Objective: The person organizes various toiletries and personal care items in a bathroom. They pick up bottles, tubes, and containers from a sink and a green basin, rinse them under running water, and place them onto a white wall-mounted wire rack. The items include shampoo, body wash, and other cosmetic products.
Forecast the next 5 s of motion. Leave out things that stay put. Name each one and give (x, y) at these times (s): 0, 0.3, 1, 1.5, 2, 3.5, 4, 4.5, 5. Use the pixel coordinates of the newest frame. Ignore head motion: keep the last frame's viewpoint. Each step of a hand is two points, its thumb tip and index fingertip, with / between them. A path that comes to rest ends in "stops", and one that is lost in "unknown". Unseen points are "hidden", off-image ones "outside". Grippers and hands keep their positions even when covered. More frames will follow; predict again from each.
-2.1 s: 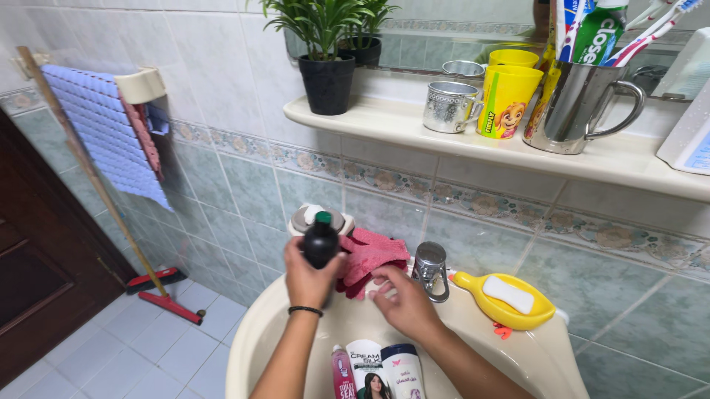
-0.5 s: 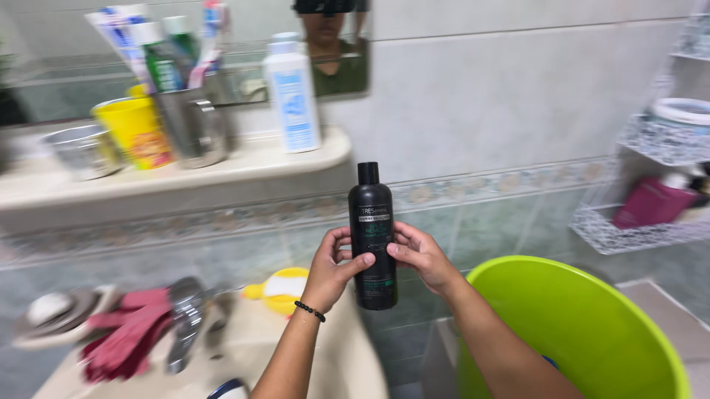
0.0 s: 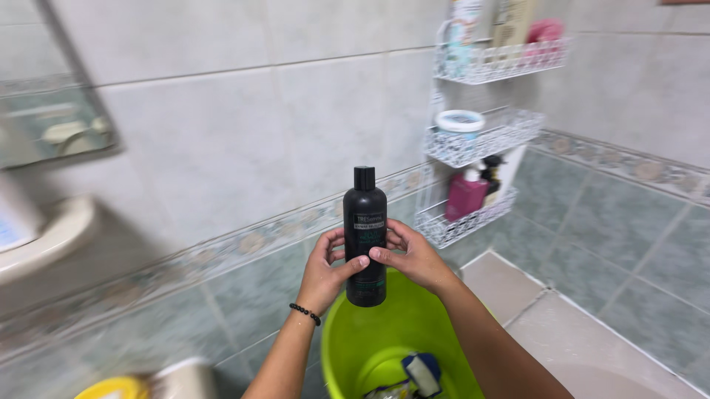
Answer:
black shampoo bottle: (365, 238) (429, 228) (473, 189) (453, 201) (453, 199) hidden hidden hidden hidden
left hand: (366, 260)/(349, 231) (422, 253)/(405, 224) (441, 242)/(429, 216) (439, 237)/(427, 217) (438, 229)/(427, 205) outside outside outside outside
right hand: (375, 252)/(374, 220) (429, 245)/(433, 211) (463, 208)/(483, 184) (444, 214)/(464, 192) (445, 209)/(466, 181) outside outside outside outside

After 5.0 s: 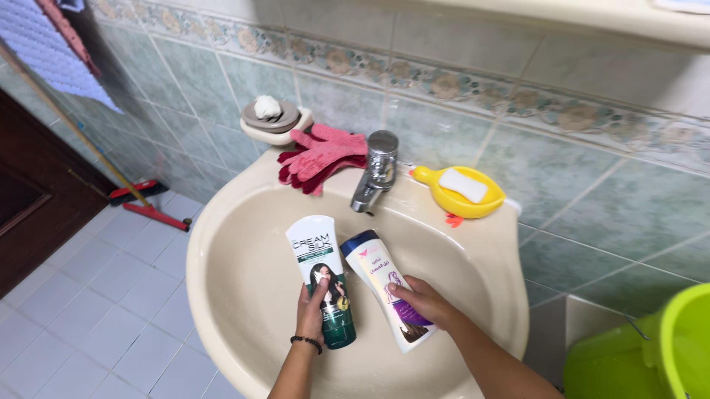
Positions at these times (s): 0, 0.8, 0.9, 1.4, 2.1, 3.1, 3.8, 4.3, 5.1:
white and green Cream Silk tube: (323, 282) (565, 250) (598, 249) outside outside outside outside outside outside
white and purple shampoo bottle: (387, 289) (663, 286) outside outside outside outside outside outside outside
left hand: (326, 279)/(327, 275) (552, 245)/(568, 240) (587, 241)/(602, 242) outside outside outside outside outside outside
right hand: (390, 288)/(388, 292) (654, 287)/(627, 264) outside outside outside outside outside outside outside

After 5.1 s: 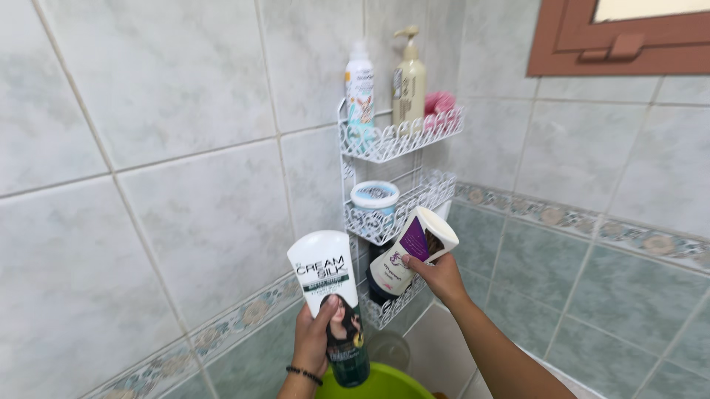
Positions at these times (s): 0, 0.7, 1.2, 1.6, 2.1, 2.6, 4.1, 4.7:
white and green Cream Silk tube: (332, 307) (372, 266) (331, 193) (331, 144) (342, 144) (423, 98) (420, 73) (421, 76)
white and purple shampoo bottle: (409, 254) (462, 222) (429, 10) (394, 72) (389, 78) (408, 36) stops
left hand: (333, 298)/(341, 296) (369, 245)/(374, 247) (344, 190)/(350, 193) (337, 156)/(344, 159) (339, 153)/(348, 157) (378, 126)/(381, 122) (384, 150)/(362, 133) (381, 156)/(356, 137)
right hand: (406, 259)/(412, 249) (457, 213)/(461, 201) (427, 14)/(442, 8) (391, 67)/(401, 61) (405, 81)/(421, 72) (407, 162)/(415, 137) (410, 120)/(429, 97) (413, 122)/(431, 99)

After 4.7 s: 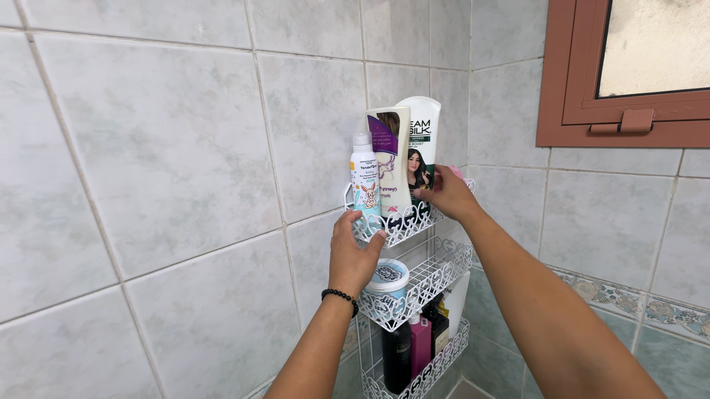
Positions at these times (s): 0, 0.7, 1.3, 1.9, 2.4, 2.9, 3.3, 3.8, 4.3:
white and green Cream Silk tube: (419, 155) hidden hidden hidden hidden hidden hidden (440, 145) (440, 145)
pink spray can: hidden hidden hidden hidden hidden hidden hidden outside (411, 262)
left hand: (383, 234)/(357, 213) outside unknown
right hand: (418, 192)/(436, 168) (275, 386)/(280, 363) outside unknown

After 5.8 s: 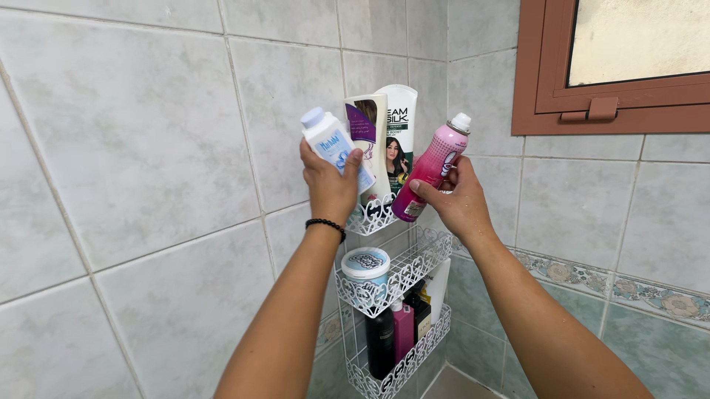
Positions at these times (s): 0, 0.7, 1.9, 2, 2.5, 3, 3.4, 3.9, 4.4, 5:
pink spray can: (430, 170) (436, 164) (422, 145) (418, 150) (414, 160) (414, 160) hidden hidden hidden hidden
white and blue powder bottle: (337, 152) (360, 177) (358, 192) (358, 191) (357, 187) (366, 173) (366, 173) hidden hidden hidden
left hand: (360, 154)/(304, 141) (378, 191)/(336, 164) (368, 207)/(339, 195) (369, 207)/(339, 194) (366, 203)/(335, 189) (328, 261)/(292, 237) (294, 355)/(262, 334) outside outside outside
right hand: (414, 184)/(437, 159) (423, 179)/(447, 157) (415, 160)/(427, 138) (412, 167)/(424, 142) (416, 174)/(427, 145) (408, 256)/(423, 220) (371, 333)/(379, 294) outside outside outside

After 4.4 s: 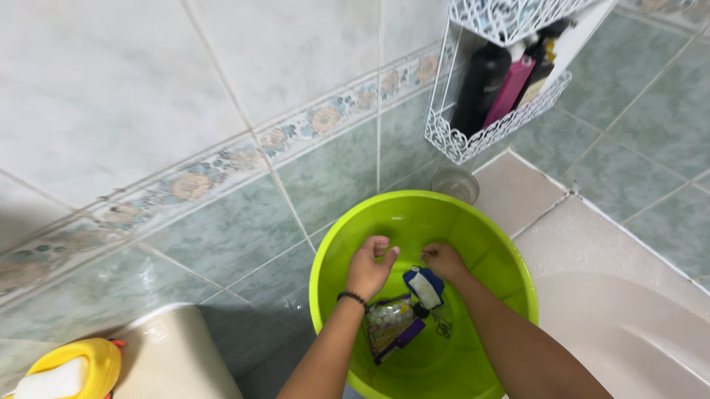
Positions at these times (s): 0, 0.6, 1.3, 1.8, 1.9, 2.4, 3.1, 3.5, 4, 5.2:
blue and white cloth mitt: (424, 287) (419, 278) (418, 272) (398, 260) (394, 255) (386, 240) (383, 240) (385, 246) (383, 248) outside
purple plastic packet: (393, 326) (393, 326) (393, 326) (393, 326) (393, 326) (393, 326) (393, 326) (393, 326) (387, 321) (352, 237)
small round black object: (420, 310) (420, 310) (420, 310) (420, 310) (420, 310) (420, 310) hidden hidden hidden (410, 234)
left hand: (397, 249)/(386, 242) (398, 270)/(389, 266) (403, 264)/(386, 254) (397, 261)/(385, 252) (393, 260)/(381, 251) (391, 252)/(381, 243) (389, 253)/(378, 246) (388, 256)/(379, 248) (385, 252)/(375, 245) (269, 321)/(295, 291)
right hand: (422, 256)/(424, 252) (432, 288)/(431, 273) (416, 276)/(419, 264) (423, 257)/(424, 262) (430, 285)/(434, 287) (435, 328)/(438, 322) (422, 330)/(424, 309) (436, 323)/(434, 309) (421, 335)/(405, 319) (381, 230)/(381, 230)

